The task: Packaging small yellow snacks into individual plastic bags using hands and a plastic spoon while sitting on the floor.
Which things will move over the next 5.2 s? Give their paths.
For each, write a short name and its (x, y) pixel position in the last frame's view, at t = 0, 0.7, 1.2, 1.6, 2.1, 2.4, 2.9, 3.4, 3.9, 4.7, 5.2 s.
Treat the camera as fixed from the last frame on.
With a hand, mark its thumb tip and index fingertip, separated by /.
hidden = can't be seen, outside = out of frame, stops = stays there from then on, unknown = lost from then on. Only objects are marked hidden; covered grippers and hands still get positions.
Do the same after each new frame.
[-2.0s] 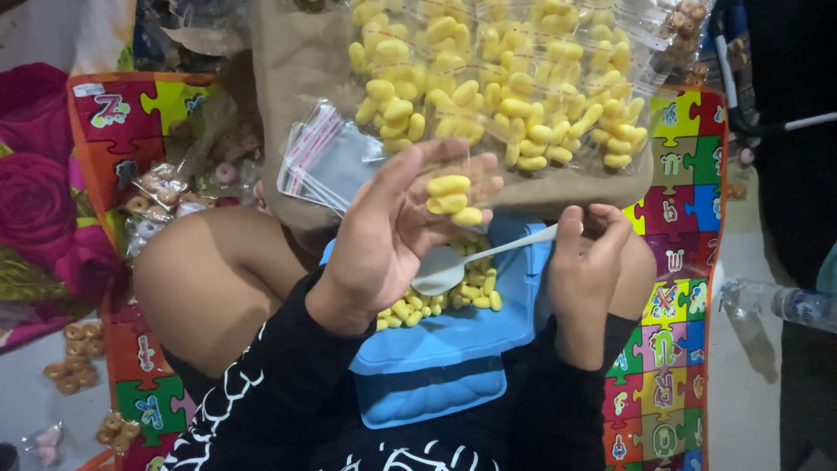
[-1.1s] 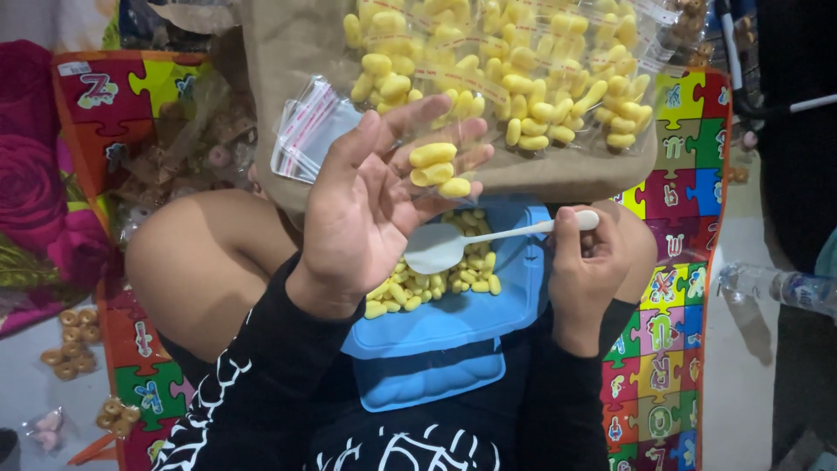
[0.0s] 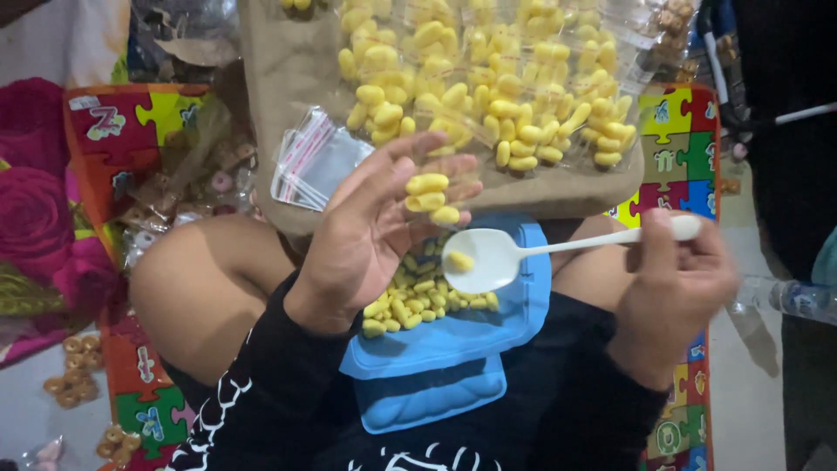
white plastic spoon: (534, 250) (630, 171) (637, 171) (551, 254) (466, 264) (462, 258) stops
small clear plastic snack bag: (433, 195) (458, 220) (464, 211) (448, 211) (445, 214) (457, 224) (444, 221) (277, 51) (302, 8) (308, 3) (308, 3)
yellow snack piece: (459, 260) (525, 183) (474, 205) (465, 193) (466, 213) hidden hidden hidden hidden hidden hidden
left hand: (406, 170)/(440, 139) (476, 260)/(485, 178) (475, 251)/(484, 177) (451, 205)/(463, 178) (452, 203)/(451, 163) (471, 223)/(467, 170) (461, 232)/(465, 187) (244, 29)/(228, 2) outside (293, 46)/(255, 20) (325, 185)/(343, 167)
right hand: (657, 211)/(657, 216) outside/(836, 169) (832, 211)/outside (696, 213)/(712, 206) (564, 219)/(583, 208) (490, 240)/(493, 216) (501, 216)/(505, 181) (713, 209)/(708, 204) (687, 195)/(676, 189) (674, 192)/(665, 186) (668, 191)/(661, 185)

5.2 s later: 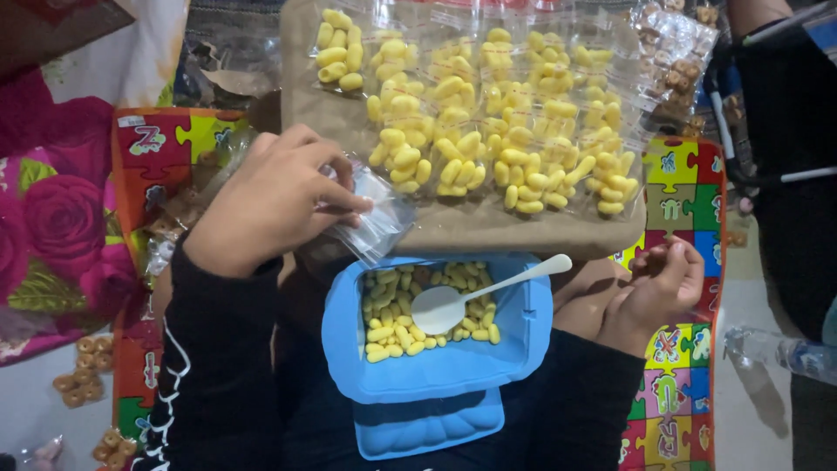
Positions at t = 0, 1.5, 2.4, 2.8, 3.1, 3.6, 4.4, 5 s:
small clear plastic snack bag: (366, 212) (506, 296) (519, 275) (473, 288) (498, 293) (505, 295) (504, 288) (511, 293)
left hand: (349, 224)/(366, 209) (486, 315)/(546, 310) (482, 323)/(432, 200) (457, 259)/(489, 228) (445, 246)/(487, 201) (496, 279)/(501, 287) (471, 260)/(499, 234) (500, 288)/(530, 250)
right hand: (681, 247)/(674, 240) (504, 332)/(515, 320) (529, 316)/(537, 290) (440, 351)/(475, 277) (473, 359)/(502, 263) (466, 355)/(498, 260) (495, 340)/(522, 263) (505, 343)/(512, 264)

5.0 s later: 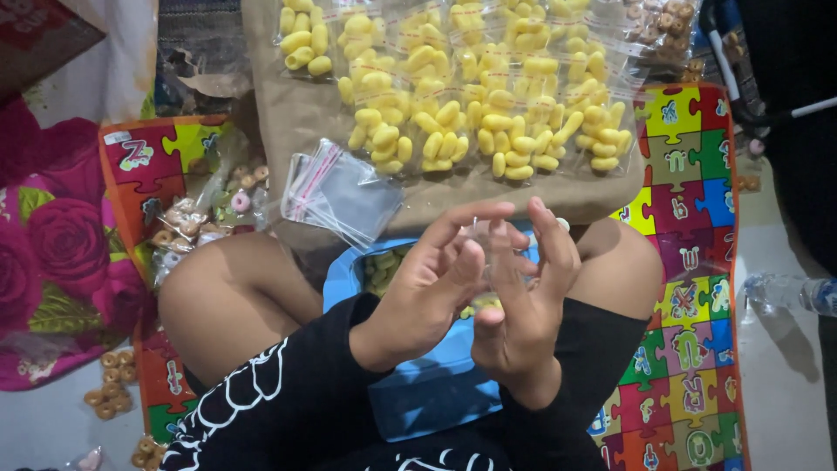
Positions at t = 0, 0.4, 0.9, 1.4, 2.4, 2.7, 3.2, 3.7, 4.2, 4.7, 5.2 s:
white plastic spoon: (508, 251) (508, 251) (471, 271) (456, 269) (497, 270) (513, 268) (533, 263) (536, 266) (579, 264) (545, 230) (524, 249)
small clear plastic snack bag: (487, 256) (436, 220) (361, 165) (366, 174) (396, 203) (404, 209) (413, 199) (413, 198) (412, 210) (413, 218) (393, 202)
yellow snack piece: hidden hidden hidden hidden (444, 280) (451, 273) (464, 266) (466, 278) (483, 270) (417, 225) (389, 207)
left hand: (471, 251)/(504, 210) (407, 203)/(440, 166) (316, 152)/(347, 109) (315, 146)/(354, 111) (344, 149)/(391, 131) (351, 154)/(399, 140) (371, 159)/(410, 136) (372, 160)/(410, 138) (363, 163)/(401, 148) (360, 167)/(396, 151) (342, 158)/(373, 138)
right hand: (482, 308)/(488, 227) (523, 326)/(500, 254) (540, 246)/(556, 237) (517, 253)/(529, 252) (585, 244)/(600, 235) (617, 242)/(632, 243) (653, 243)/(674, 249) (658, 242)/(676, 248) (799, 242)/(757, 274) (785, 365)/(788, 354) (661, 277)/(677, 278)

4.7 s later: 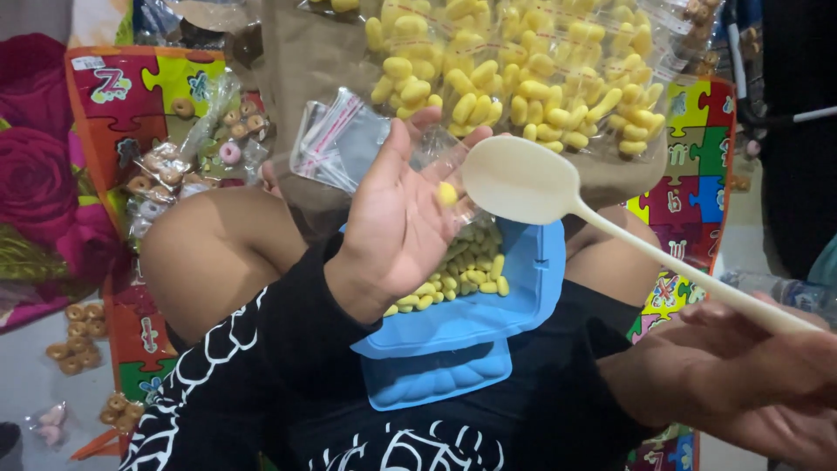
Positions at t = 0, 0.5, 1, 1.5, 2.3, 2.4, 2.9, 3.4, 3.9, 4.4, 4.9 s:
white plastic spoon: (582, 209) (543, 228) (492, 247) (503, 245) (511, 239) (512, 239) (563, 251) (580, 220) (569, 198) (604, 251) (487, 235)
small clear plastic snack bag: (442, 186) (425, 165) (428, 168) (434, 170) (439, 174) (439, 174) (432, 177) (424, 176) (426, 171) (419, 168) (398, 152)
yellow snack piece: (446, 194) (420, 171) (418, 170) (423, 171) (429, 174) (429, 174) (425, 176) (419, 172) (414, 162) (399, 148) (377, 127)
yellow snack piece: hidden hidden hidden (445, 255) (445, 251) (447, 249) (472, 254) (477, 211) (433, 182) (417, 175) (395, 155)
left hand: (391, 124)/(431, 110) (376, 110)/(411, 93) (375, 111)/(411, 90) (384, 112)/(420, 95) (390, 112)/(432, 102) (391, 112)/(434, 102) (385, 113)/(427, 101) (378, 114)/(417, 98) (377, 118)/(410, 105) (362, 108)/(404, 96) (343, 94)/(382, 76)
right hand: (828, 355)/(819, 345) (682, 265)/(697, 267) (566, 231)/(582, 234) (598, 227)/(611, 219) (613, 226)/(628, 230) (614, 225)/(629, 229) (735, 228)/(758, 246) outside/(782, 244) (801, 363)/(823, 358) outside (563, 230)/(581, 231)

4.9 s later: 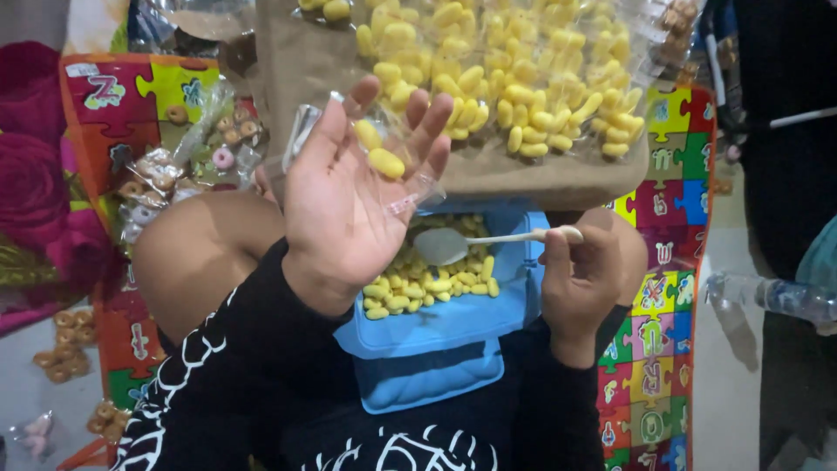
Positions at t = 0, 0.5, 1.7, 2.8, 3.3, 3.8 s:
white plastic spoon: (476, 241) (477, 245) (551, 204) (551, 204) (551, 204) (483, 240)
small clear plastic snack bag: (388, 160) (394, 165) (517, 224) (535, 221) (511, 216) (491, 195)
left hand: (334, 102)/(373, 84) (337, 107)/(378, 91) (484, 190)/(506, 163) (494, 208)/(496, 194) (477, 197)/(494, 185) (464, 188)/(454, 145)
right hand: (550, 235)/(567, 236) (566, 220)/(575, 224) (573, 225)/(569, 201) (543, 235)/(556, 229) (598, 257)/(586, 210) (540, 205)/(555, 203)

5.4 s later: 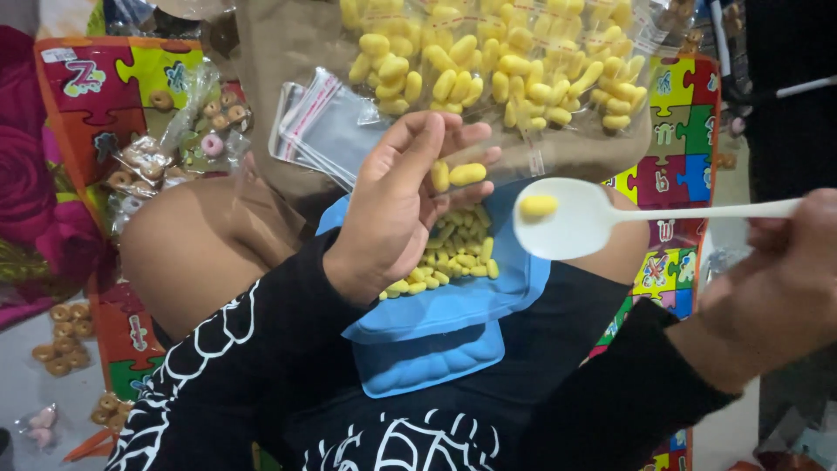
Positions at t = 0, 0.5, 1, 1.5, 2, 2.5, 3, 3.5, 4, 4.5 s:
white plastic spoon: (620, 215) (641, 205) (668, 192) (535, 218) (498, 222) (498, 224) (498, 221) (504, 218) (527, 219) (669, 171)
small clear plastic snack bag: (476, 170) (476, 172) (474, 167) (459, 150) stops
yellow snack piece: (538, 205) (520, 188) (492, 159) hidden hidden hidden hidden hidden hidden hidden
yellow snack piece: hidden hidden hidden hidden hidden hidden (435, 244) (441, 235) (460, 227) (581, 173)
left hand: (431, 129)/(454, 124) (435, 132)/(458, 126) (420, 123)/(452, 122) (415, 115)/(443, 114) (419, 121)/(445, 117) (417, 116)/(446, 115) (415, 115)/(444, 108) (418, 116)/(444, 108) (405, 109)/(442, 111) (399, 109)/(445, 112)

